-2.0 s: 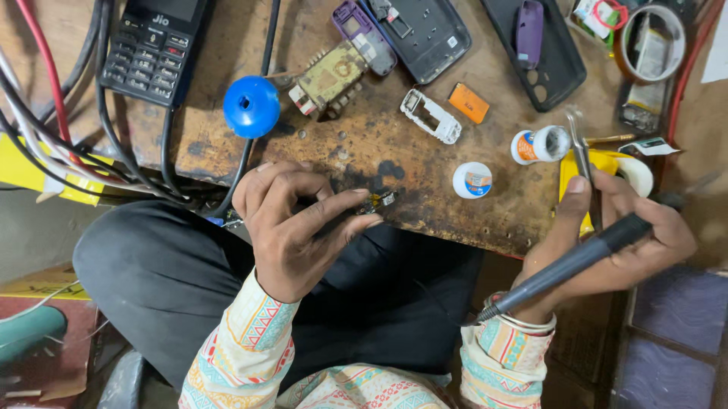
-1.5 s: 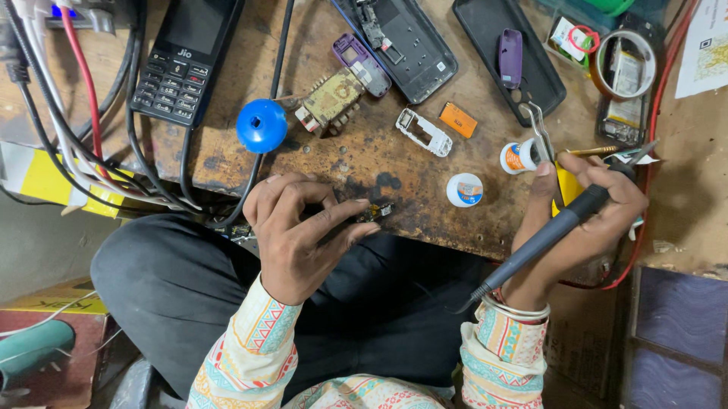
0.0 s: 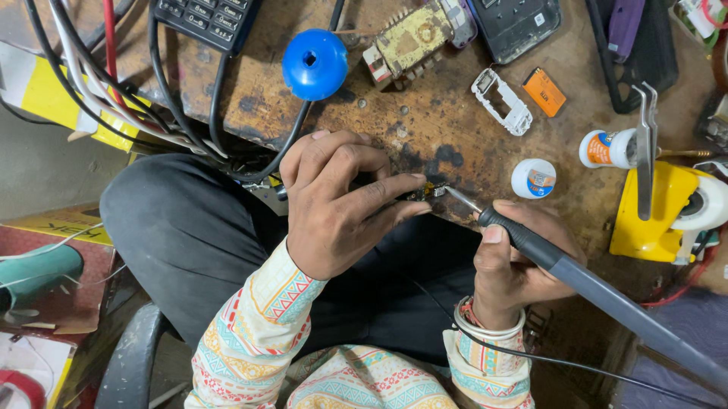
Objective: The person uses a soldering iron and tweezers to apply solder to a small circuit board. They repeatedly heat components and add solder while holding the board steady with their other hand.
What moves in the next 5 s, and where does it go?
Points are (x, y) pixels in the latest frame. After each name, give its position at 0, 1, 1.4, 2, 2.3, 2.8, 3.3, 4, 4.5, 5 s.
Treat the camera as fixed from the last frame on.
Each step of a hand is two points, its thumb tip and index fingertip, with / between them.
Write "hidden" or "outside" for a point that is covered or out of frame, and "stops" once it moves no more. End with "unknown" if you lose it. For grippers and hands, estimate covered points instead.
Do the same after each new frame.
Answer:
grey soldering iron: (574, 274) (574, 275) (572, 278) (573, 287) (572, 288) (573, 291) (573, 293) (572, 294) (569, 301) (573, 300)
right hand: (495, 226)/(505, 210) (496, 226)/(507, 206) (492, 230)/(506, 208) (490, 231)/(504, 209) (487, 230)/(502, 206) (489, 226)/(502, 205) (487, 227)/(499, 204) (487, 228)/(500, 206) (488, 239)/(501, 215) (503, 236)/(519, 207)

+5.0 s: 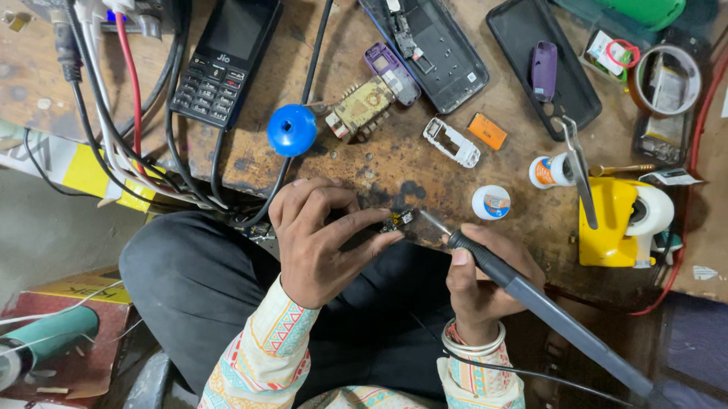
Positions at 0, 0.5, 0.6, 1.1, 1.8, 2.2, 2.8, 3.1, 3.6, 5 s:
grey soldering iron: (531, 298) (523, 292) (526, 288) (522, 289) (530, 296) (616, 314) (593, 242) (550, 288) (520, 284) (525, 279)
curved metal tweezers: (580, 173) (580, 173) (580, 173) (580, 173) (580, 173) (580, 173) (576, 166) (502, 238) (463, 241) (468, 235)
right hand: (465, 247)/(478, 222) (463, 243)/(479, 228) (460, 246)/(475, 232) (446, 247)/(471, 233) (455, 255)/(475, 234) (614, 257)/(650, 245) (581, 193)/(602, 185) (512, 244)/(552, 247) (478, 250)/(515, 255) (479, 246)/(529, 242)

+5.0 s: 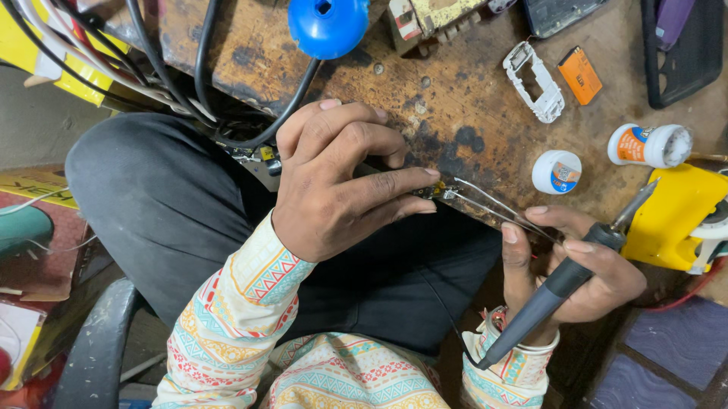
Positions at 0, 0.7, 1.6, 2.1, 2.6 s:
grey soldering iron: (565, 279) (570, 281) (590, 295) (563, 293) (556, 290)
curved metal tweezers: (508, 214) (508, 215) (520, 231) (505, 222) (500, 219)
right hand: (514, 226)/(586, 239) (514, 231)/(585, 234) (528, 236)/(611, 263) (517, 232)/(582, 257) (508, 226)/(575, 248)

